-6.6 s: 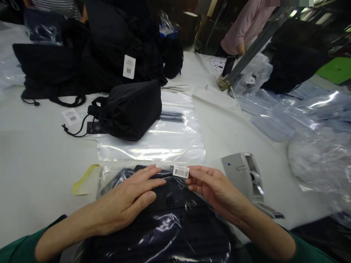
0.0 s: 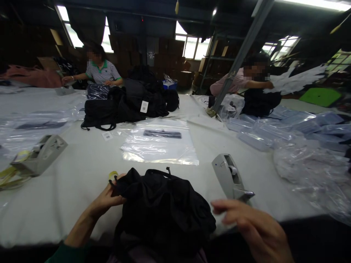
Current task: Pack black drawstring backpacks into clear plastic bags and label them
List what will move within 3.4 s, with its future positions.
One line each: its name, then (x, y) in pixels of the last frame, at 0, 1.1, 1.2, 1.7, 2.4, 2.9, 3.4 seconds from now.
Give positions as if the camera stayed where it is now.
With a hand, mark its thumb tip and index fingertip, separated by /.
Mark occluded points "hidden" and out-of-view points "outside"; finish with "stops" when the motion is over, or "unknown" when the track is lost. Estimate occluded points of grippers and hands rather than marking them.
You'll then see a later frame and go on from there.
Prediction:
black drawstring backpack: (163, 212) (161, 211) (160, 205) (157, 200) (160, 195) (159, 193) (159, 181)
left hand: (126, 198)/(131, 181) (104, 229)/(121, 207) (88, 217)/(121, 195) (96, 196)/(109, 194) (76, 174)/(73, 171) (169, 168)/(172, 167) (170, 167)/(179, 156)
right hand: (233, 223)/(213, 220) (227, 260)/(212, 232) (245, 223)/(212, 218) (166, 181)/(161, 173) (170, 170)/(168, 170) (174, 161)/(174, 163) (179, 160)/(178, 165)

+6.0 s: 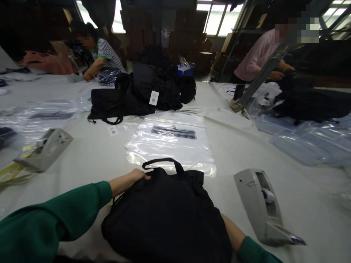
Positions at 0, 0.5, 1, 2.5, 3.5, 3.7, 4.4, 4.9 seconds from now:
black drawstring backpack: (167, 216) (168, 217) (169, 210) (171, 206) (171, 180) stops
left hand: (153, 178)/(149, 178) (149, 171)/(148, 166) unknown

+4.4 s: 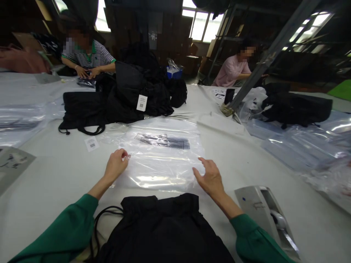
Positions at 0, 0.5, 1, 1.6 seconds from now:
left hand: (128, 155)/(126, 157) (136, 158)/(130, 160) (118, 157)/(114, 160) (121, 193)/(122, 192)
right hand: (197, 167)/(200, 158) (192, 156)/(186, 153) (211, 174)/(213, 172) (198, 191)/(201, 196)

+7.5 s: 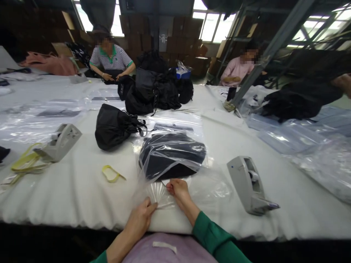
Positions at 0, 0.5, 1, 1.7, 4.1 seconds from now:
black drawstring backpack: (172, 156) (169, 151) (169, 149) (175, 160) (175, 160)
clear plastic bag: (175, 170) (174, 170) (173, 162) (174, 179) (174, 179)
left hand: (150, 208)/(158, 206) (160, 196)/(157, 180) (205, 167)/(206, 163) (142, 187)/(151, 173) (152, 187)/(162, 180)
right hand: (168, 175)/(167, 182) (178, 170)/(174, 164) (184, 152)/(180, 144) (231, 212)/(244, 205) (208, 190)/(196, 185)

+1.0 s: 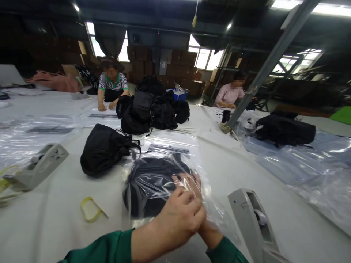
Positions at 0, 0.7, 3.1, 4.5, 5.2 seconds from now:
black drawstring backpack: (159, 184) (164, 203) stops
clear plastic bag: (165, 196) (165, 221) (165, 221) (160, 221) (161, 221)
left hand: (200, 213)/(201, 206) (120, 239)/(133, 220) (130, 249)/(146, 233) (135, 254)/(152, 247) outside/(158, 227)
right hand: (177, 185)/(173, 175) outside (204, 253)/(188, 243) outside/(171, 253) (191, 236)/(187, 238)

